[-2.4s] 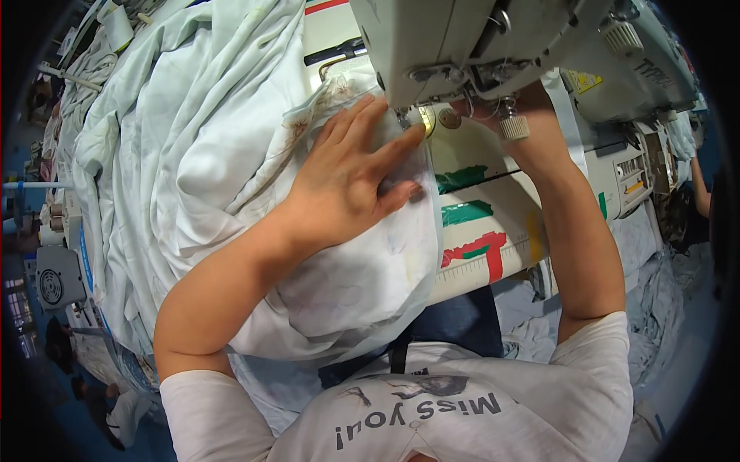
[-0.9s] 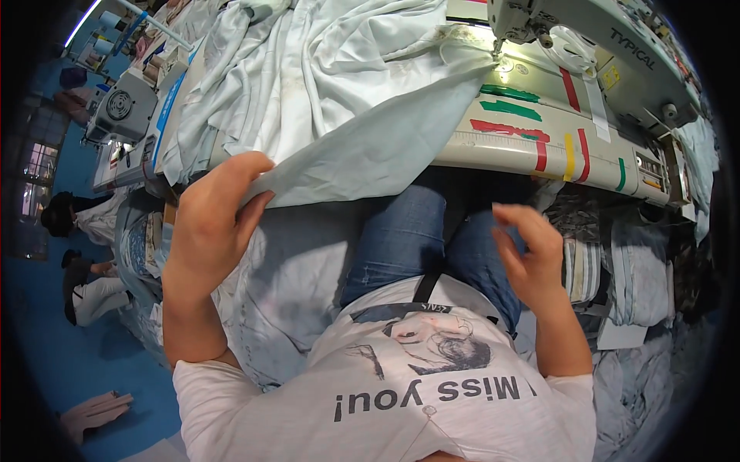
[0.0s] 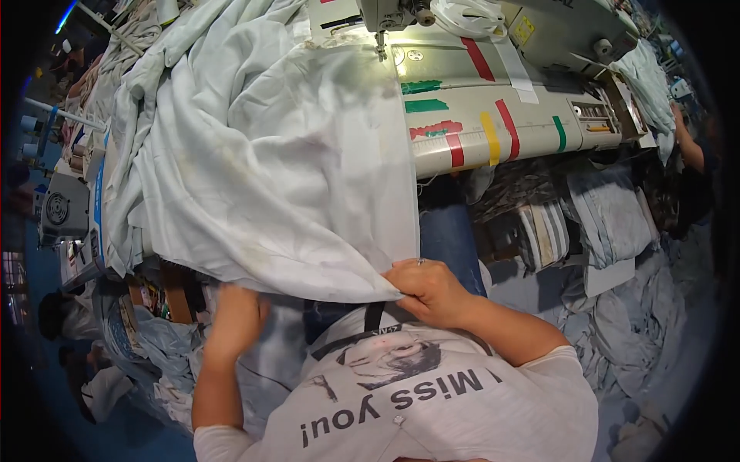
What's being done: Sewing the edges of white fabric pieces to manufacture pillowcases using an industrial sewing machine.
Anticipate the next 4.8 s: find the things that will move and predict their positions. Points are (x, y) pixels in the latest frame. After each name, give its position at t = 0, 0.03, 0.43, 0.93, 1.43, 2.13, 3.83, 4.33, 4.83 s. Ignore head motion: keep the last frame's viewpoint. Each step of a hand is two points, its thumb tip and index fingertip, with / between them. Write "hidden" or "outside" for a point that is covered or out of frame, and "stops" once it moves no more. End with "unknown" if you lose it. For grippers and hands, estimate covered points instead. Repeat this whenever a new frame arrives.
large white fabric piece: (289, 173) (281, 175) (292, 158) (302, 107) (292, 78) (198, 157) (86, 259) (159, 247) (269, 182)
left hand: (256, 292)/(252, 269) (265, 321)/(268, 297) (330, 44)/(321, 30) (337, 15)/(336, 12) (316, 1)/outside (271, 221)/(255, 212) unknown
right hand: (397, 297)/(381, 285) (397, 302)/(382, 290) (411, 314)/(407, 313) (408, 255)/(404, 255) (383, 179)/(379, 177) (374, 136)/(375, 135) (229, 218)/(158, 143) (285, 419)/(241, 412) (404, 341)/(395, 336)

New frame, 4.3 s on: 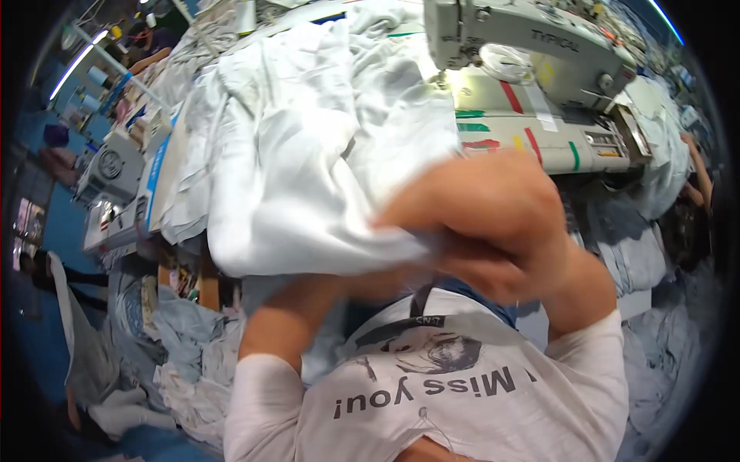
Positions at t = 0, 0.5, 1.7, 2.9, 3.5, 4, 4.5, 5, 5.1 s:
large white fabric piece: (324, 150) (375, 166) (400, 113) (356, 130) (326, 127) (384, 161) (371, 174) (405, 161) (410, 155)
left hand: (409, 262)/(411, 256) (312, 303)/(327, 288) (433, 39)/(432, 38) (376, 177)/(371, 155) (292, 225)/(302, 203) (438, 249)/(451, 234) (320, 345)/(327, 341) (440, 86)/(433, 74) (444, 84)/(441, 76)
right hand: (425, 238)/(400, 219) (454, 315)/(447, 309) (467, 212)/(460, 211) (448, 166)/(432, 156) (424, 148)/(414, 134) (469, 290)/(457, 275) (438, 308)/(432, 304) (463, 300)/(454, 301) (463, 290)/(456, 291)

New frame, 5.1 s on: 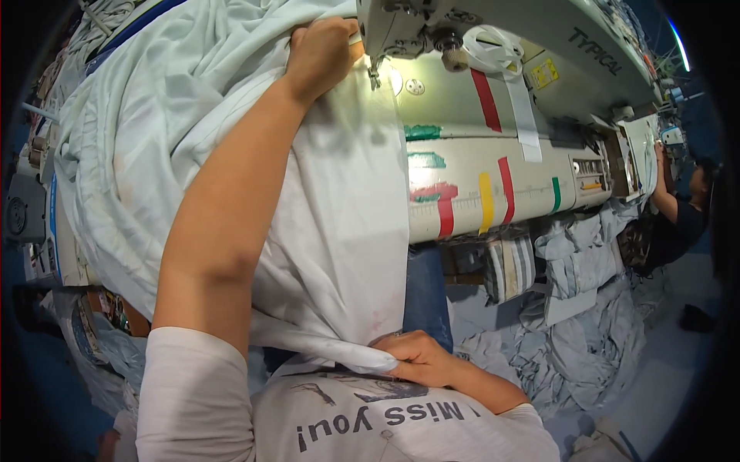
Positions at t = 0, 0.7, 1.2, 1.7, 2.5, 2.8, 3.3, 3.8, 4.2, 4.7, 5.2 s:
large white fabric piece: (295, 191) (287, 112) (236, 195) (119, 339) (214, 217) (197, 203) (278, 148) (269, 130) (206, 213) (140, 272) (117, 262)
left hand: (360, 51)/(357, 38) outside (269, 101)/(281, 58) (300, 342)/(288, 331) (270, 400)/(282, 387) (338, 136)/(316, 89) (321, 37)/(312, 40) (317, 9)/(309, 6) (244, 310)/(239, 304) (263, 321)/(242, 313) (136, 299)/(125, 289)
right hand: (380, 370)/(372, 365) (376, 304)/(361, 296) (354, 287)/(328, 269) (160, 275)/(92, 278) (345, 358)/(334, 354) (389, 366)/(379, 359) (384, 325)/(377, 319) (384, 262)/(379, 255) (355, 278)/(333, 269) (176, 280)/(153, 280) (159, 262)/(138, 241)

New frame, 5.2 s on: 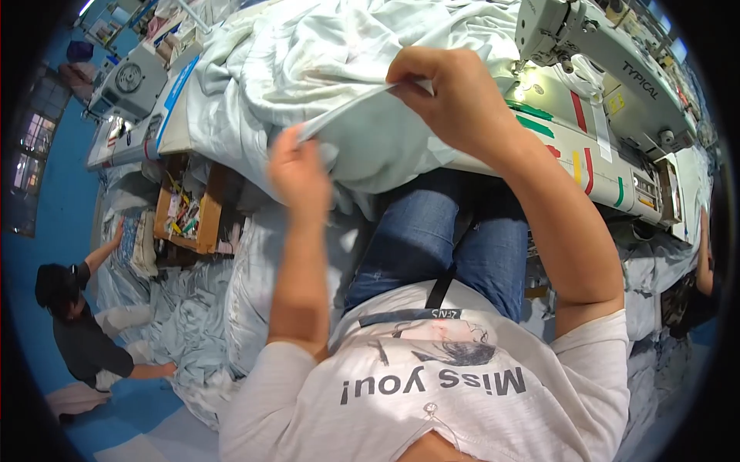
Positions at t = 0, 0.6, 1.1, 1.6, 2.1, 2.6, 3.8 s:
large white fabric piece: (341, 87) (351, 89) (347, 94) (347, 85) (407, 91) (405, 130) (444, 81)
left hand: (312, 136)/(303, 126) (235, 158)/(258, 131) (237, 152)/(257, 132) (228, 139)/(219, 140) (430, 234)/(446, 215) (352, 263)/(372, 250) (411, 24)/(400, 15)
right hand: (403, 90)/(398, 71) (467, 129)/(471, 99) (486, 126)/(491, 105) (474, 127)/(479, 105) (509, 214)/(495, 177) (471, 279)/(462, 271) (519, 188)/(511, 181)

